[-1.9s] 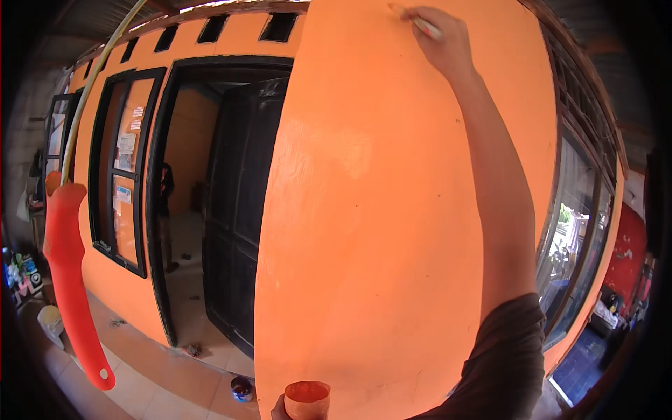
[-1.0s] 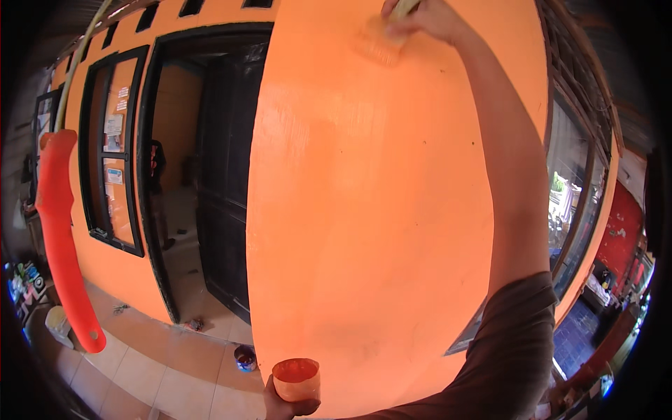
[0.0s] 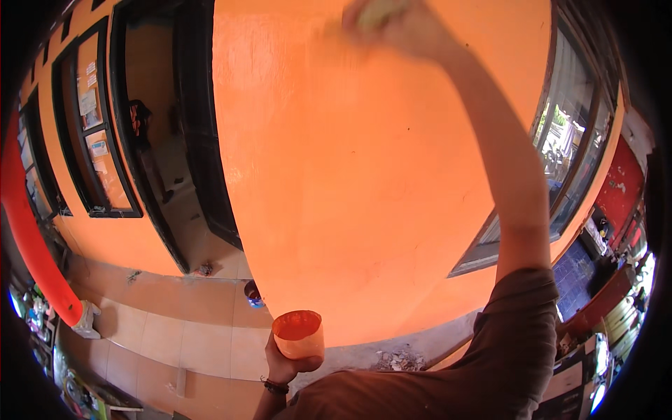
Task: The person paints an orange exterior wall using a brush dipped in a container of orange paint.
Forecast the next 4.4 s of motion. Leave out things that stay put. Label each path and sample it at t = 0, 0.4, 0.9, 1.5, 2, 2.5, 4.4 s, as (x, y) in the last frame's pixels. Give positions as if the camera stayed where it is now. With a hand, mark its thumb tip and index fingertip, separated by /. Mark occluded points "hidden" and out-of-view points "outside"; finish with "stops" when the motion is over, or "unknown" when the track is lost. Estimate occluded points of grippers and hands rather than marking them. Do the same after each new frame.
wooden-handled paintbrush: (359, 23) (334, 204) (331, 207) (326, 211) (323, 304) (322, 296) (318, 316)
orange plastic paint cup: (299, 336) (294, 344) (282, 353) (275, 361) (279, 365) (279, 366) (273, 371)
left hand: (322, 354)/(294, 319) (316, 361)/(286, 329) (311, 371)/(278, 341) (303, 379)/(272, 351) (308, 381)/(278, 354) (305, 381)/(278, 356) (300, 388)/(270, 361)
right hand: (354, 34)/(347, 26) (332, 216)/(329, 214) (349, 95)/(339, 89) (324, 214)/(315, 211) (317, 302)/(315, 303) (314, 298)/(318, 300) (312, 313)/(312, 315)

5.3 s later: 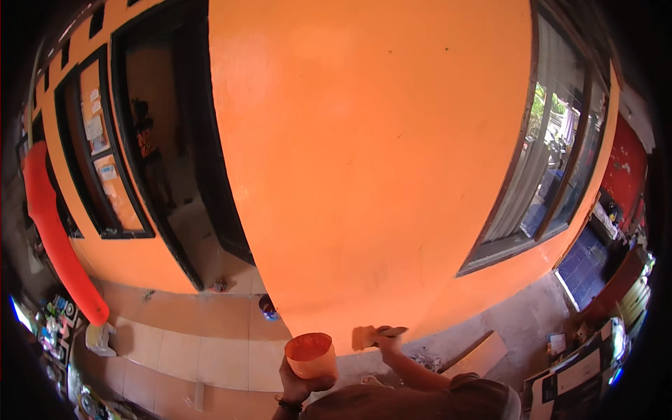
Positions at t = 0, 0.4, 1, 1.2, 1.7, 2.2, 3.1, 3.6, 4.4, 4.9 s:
wooden-handled paintbrush: (376, 335) (381, 326) (442, 293) (471, 307) (500, 341) (480, 358) (464, 352) (470, 342) (455, 329) (443, 315)
orange plastic paint cup: (312, 357) (328, 353) (399, 354) (421, 356) (453, 370) (440, 377) (427, 371) (430, 360) (428, 360) (424, 357)
left hand: (334, 375)/(304, 343) (349, 374)/(323, 340) (420, 370)/(385, 339) (439, 372)/(407, 341) (456, 374)/(444, 349) (445, 379)/(426, 358) (439, 376)/(413, 355) (452, 374)/(418, 344) (439, 371)/(410, 344) (440, 369)/(404, 341)
right hand: (369, 334)/(377, 327) (383, 319)/(380, 318) (451, 287)/(443, 276) (482, 303)/(478, 284) (497, 356)/(496, 341) (474, 370)/(474, 360) (462, 352)/(459, 352) (462, 345)/(467, 342) (457, 332)/(448, 318) (449, 300)/(441, 289)

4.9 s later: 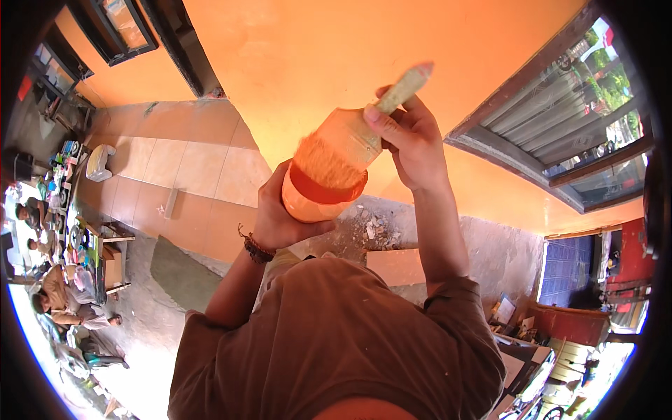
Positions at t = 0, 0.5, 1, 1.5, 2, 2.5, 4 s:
wooden-handled paintbrush: (359, 132) (374, 108) hidden hidden hidden hidden hidden
orange plastic paint cup: (322, 189) (325, 161) (295, 97) (269, 80) (271, 81) (269, 85) (238, 114)
left hand: (334, 220)/(308, 154) (336, 191)/(315, 138) (305, 128)/(294, 85) (273, 86)/(270, 71) (272, 88)/(271, 74) (272, 91)/(265, 77) (256, 134)/(241, 99)
right hand: (371, 110)/(376, 96) (398, 98)/(390, 94) unknown

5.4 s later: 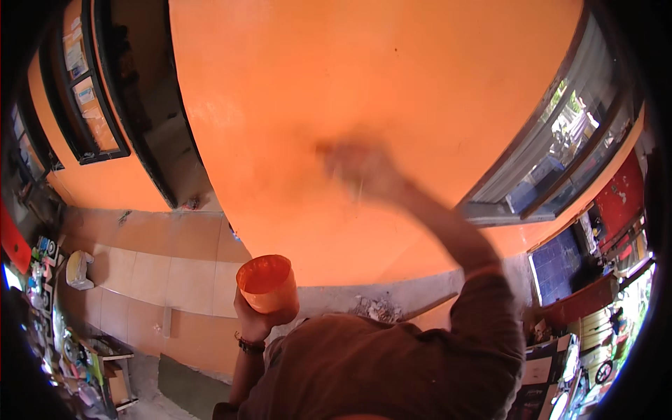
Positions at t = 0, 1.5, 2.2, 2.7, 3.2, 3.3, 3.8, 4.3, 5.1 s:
wooden-handled paintbrush: (346, 166) (329, 182) (330, 205) (324, 213) (324, 206) (312, 229) (331, 273) (394, 286) (422, 281)
orange plastic paint cup: (268, 286) (261, 292) (264, 285) (262, 294) (258, 306) (259, 305) (288, 318) (372, 313) (380, 315)
left hand: (291, 307)/(259, 270) (288, 313)/(259, 280) (290, 309)/(264, 274) (292, 317)/(267, 286) (288, 325)/(256, 295) (289, 326)/(258, 296) (315, 327)/(278, 305) (394, 332)/(369, 299) (393, 338)/(373, 294)
right hand: (330, 168)/(322, 163) (319, 187)/(316, 182) (330, 212)/(328, 210) (322, 223)/(321, 219) (315, 228)/(314, 225) (307, 237)/(308, 237) (320, 275)/(320, 272) (391, 280)/(395, 278) (427, 273)/(427, 271)

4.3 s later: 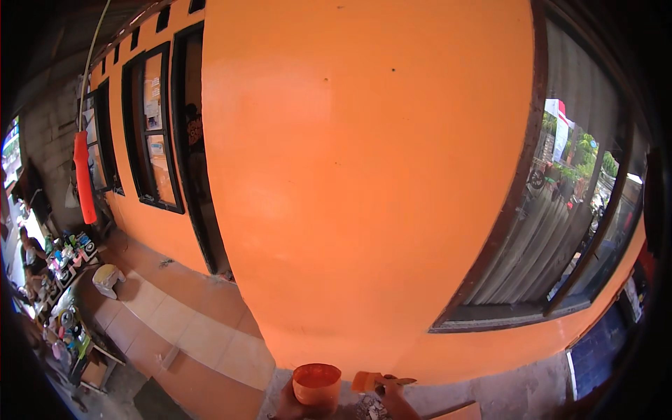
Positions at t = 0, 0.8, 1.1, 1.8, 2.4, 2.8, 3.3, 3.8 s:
wooden-handled paintbrush: (380, 381) (396, 376) (353, 352) (295, 326) (266, 347) (260, 350) (253, 359) (257, 359)
orange plastic paint cup: (317, 384) (319, 385) (284, 378) (261, 355) (258, 357) stops
left hand: (332, 407)/(320, 373) (322, 408)/(321, 367) (284, 400)/(288, 362) (270, 379)/(257, 332) (267, 366)/(247, 328) (270, 369)/(240, 325) (267, 375)/(238, 334) (268, 370)/(242, 331)
right hand: (378, 376)/(384, 374) (402, 370)/(403, 368) (363, 345)/(364, 341) (306, 321)/(317, 303) (251, 354)/(253, 342) (252, 354)/(245, 344) (247, 361)/(241, 353) (253, 361)/(247, 353)

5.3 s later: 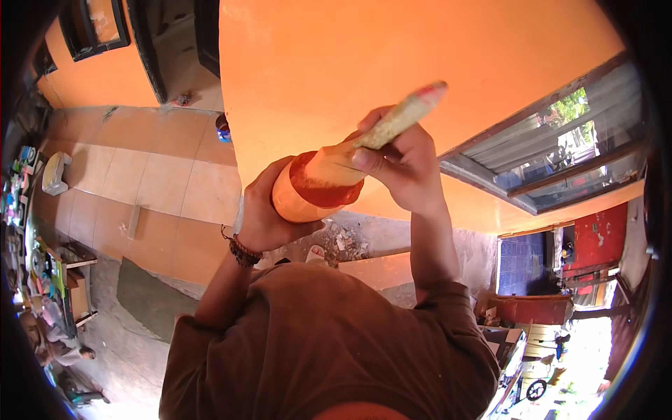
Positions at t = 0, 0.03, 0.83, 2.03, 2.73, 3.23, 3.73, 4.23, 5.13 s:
wooden-handled paintbrush: (362, 147) (359, 148) (393, 119) hidden hidden hidden outside hidden hidden
orange plastic paint cup: (314, 189) (313, 190) (345, 166) (352, 117) (342, 121) (333, 126) (322, 135) (316, 132) (303, 141)
left hand: (321, 220)/(303, 157) (321, 220)/(303, 157) (354, 205)/(338, 135) (373, 144)/(345, 104) (356, 147)/(341, 109) (346, 149)/(336, 118) (338, 159)/(318, 118) (335, 160)/(314, 117) (324, 166)/(296, 123)
right hand: (350, 154)/(359, 127) (350, 152)/(358, 124) (416, 103)/(412, 103) unknown

